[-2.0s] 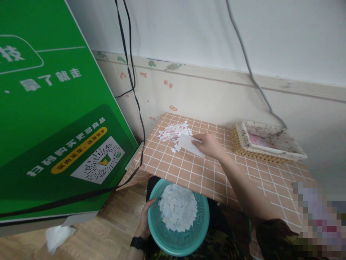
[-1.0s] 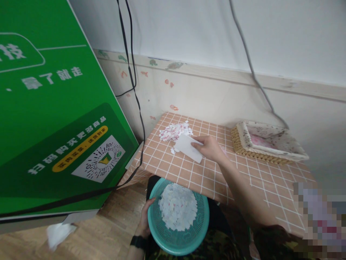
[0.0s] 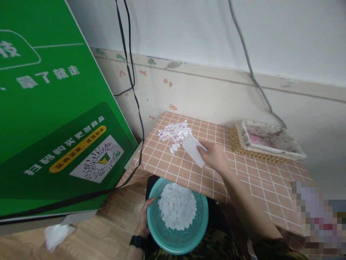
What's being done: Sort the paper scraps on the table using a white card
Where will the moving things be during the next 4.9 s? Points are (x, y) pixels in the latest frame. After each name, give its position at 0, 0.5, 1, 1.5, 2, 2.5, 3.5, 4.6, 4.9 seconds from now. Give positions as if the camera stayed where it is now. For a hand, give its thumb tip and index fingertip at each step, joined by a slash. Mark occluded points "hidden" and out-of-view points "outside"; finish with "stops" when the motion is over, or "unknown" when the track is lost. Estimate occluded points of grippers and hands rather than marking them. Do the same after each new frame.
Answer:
white card: (194, 150) (188, 147) (187, 146) (182, 146) (179, 145) (178, 141) (176, 141) (177, 145) (176, 141)
right hand: (200, 147)/(196, 148) (194, 145)/(190, 145) (192, 144)/(187, 142) (190, 145)/(185, 143) (188, 146)/(185, 146) (186, 143)/(183, 144) (184, 142)/(181, 143) (187, 144)/(183, 145) (183, 141)/(180, 142)

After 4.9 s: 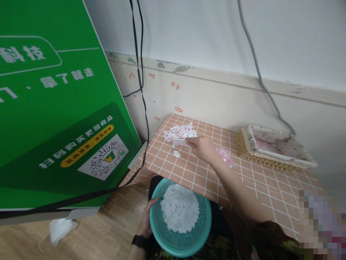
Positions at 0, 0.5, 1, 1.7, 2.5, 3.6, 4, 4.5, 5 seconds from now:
white card: (182, 142) (182, 146) (186, 148) (188, 157) (193, 162) (192, 159) (202, 156) (188, 158) (184, 147)
small clump of white paper scraps: (177, 154) (177, 154) (177, 155) (177, 160) (182, 163) (181, 159) stops
right hand: (190, 143)/(186, 144) (191, 146)/(186, 146) (195, 147)/(191, 149) (198, 155)/(194, 156) (203, 161)/(196, 159) (207, 165)/(198, 158) (210, 163)/(203, 153) (201, 168)/(194, 155) (193, 151)/(188, 145)

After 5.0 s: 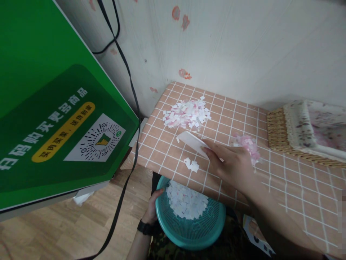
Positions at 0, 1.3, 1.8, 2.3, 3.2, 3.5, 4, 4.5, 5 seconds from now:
white card: (194, 144) (213, 184) (219, 196) (204, 206) (179, 164) (181, 209) (180, 205) (211, 146) (194, 144)
teal plastic colander basket: (190, 211) (186, 227) (186, 232) (183, 233) (174, 226) stops
small clump of white paper scraps: (191, 165) (194, 175) (195, 186) (188, 185) hidden hidden hidden hidden hidden
left hand: (164, 190)/(167, 190) (155, 208)/(161, 206) (152, 214)/(156, 213) (148, 213)/(151, 213) (140, 207)/(145, 205) stops
right hand: (209, 152)/(201, 141) (238, 208)/(225, 196) (238, 213)/(230, 195) (230, 225)/(218, 210) (200, 181)/(186, 168) (210, 218)/(194, 206) (208, 211)/(192, 201) (228, 158)/(220, 149) (205, 148)/(196, 142)

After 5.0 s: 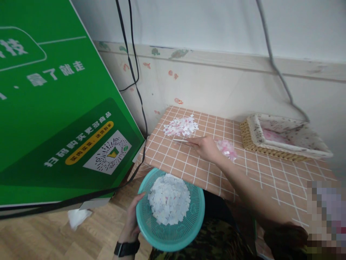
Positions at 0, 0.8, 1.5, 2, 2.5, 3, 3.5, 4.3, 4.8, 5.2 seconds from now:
white card: (183, 142) (178, 156) (200, 138) (202, 137) (197, 136) (200, 137) (199, 137) (196, 137) (197, 146) (166, 174)
teal plastic colander basket: (170, 209) (177, 213) (184, 209) (184, 209) (186, 210) (186, 211) (185, 210) (186, 210) (186, 211) (195, 212)
left hand: (147, 195)/(149, 194) (154, 197)/(158, 197) (163, 193)/(167, 192) (163, 193)/(168, 192) (165, 194)/(168, 192) (165, 193)/(170, 193) (164, 193)/(170, 191) (164, 193)/(168, 192) (164, 193)/(169, 192) (173, 193)/(178, 193)
right hand: (190, 144)/(185, 141) (183, 154)/(180, 149) (210, 140)/(206, 135) (211, 137)/(206, 136) (206, 137)/(200, 134) (210, 136)/(205, 134) (208, 137)/(204, 136) (204, 137)/(200, 135) (207, 145)/(204, 147) (184, 175)/(176, 171)

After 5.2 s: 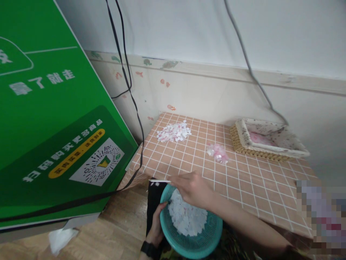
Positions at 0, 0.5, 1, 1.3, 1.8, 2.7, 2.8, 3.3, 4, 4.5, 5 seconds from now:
white card: (160, 181) (192, 142) (189, 142) (192, 141) (190, 146) (189, 141) (191, 142) (189, 147) (196, 149) (192, 169) (195, 147)
teal plastic colander basket: (191, 220) (194, 219) (193, 219) (192, 218) (191, 218) (190, 217) (191, 217) (190, 217) (189, 219) (181, 220) (180, 220)
left hand: (167, 202)/(173, 201) (171, 201)/(176, 200) (170, 201)/(175, 200) (169, 201)/(174, 201) (167, 201)/(173, 201) (167, 201)/(173, 201) (167, 201)/(173, 201) (167, 201)/(173, 200) (165, 202)/(170, 201) (157, 201)/(162, 201) (157, 201)/(161, 200)
right hand: (178, 182)/(169, 178) (200, 148)/(197, 145) (198, 144)/(195, 143) (199, 143)/(196, 141) (198, 144)/(196, 145) (199, 140)/(197, 141) (199, 141)/(198, 143) (197, 145)/(196, 148) (206, 145)/(202, 146) (208, 172)/(199, 170) (204, 154)/(201, 151)

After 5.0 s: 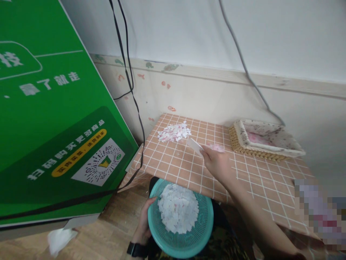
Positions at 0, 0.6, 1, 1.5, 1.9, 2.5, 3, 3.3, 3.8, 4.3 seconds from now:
white card: (195, 147) (186, 141) (185, 144) (185, 140) (186, 143) (183, 144) (183, 144) (187, 142) stops
right hand: (204, 152)/(201, 150) (194, 141)/(192, 140) (194, 143)/(190, 142) (192, 140)/(188, 138) (195, 141)/(191, 140) (192, 142)/(188, 140) (191, 142)/(187, 141) (195, 140)/(191, 139) (195, 140)/(193, 143) (194, 139)/(193, 142)

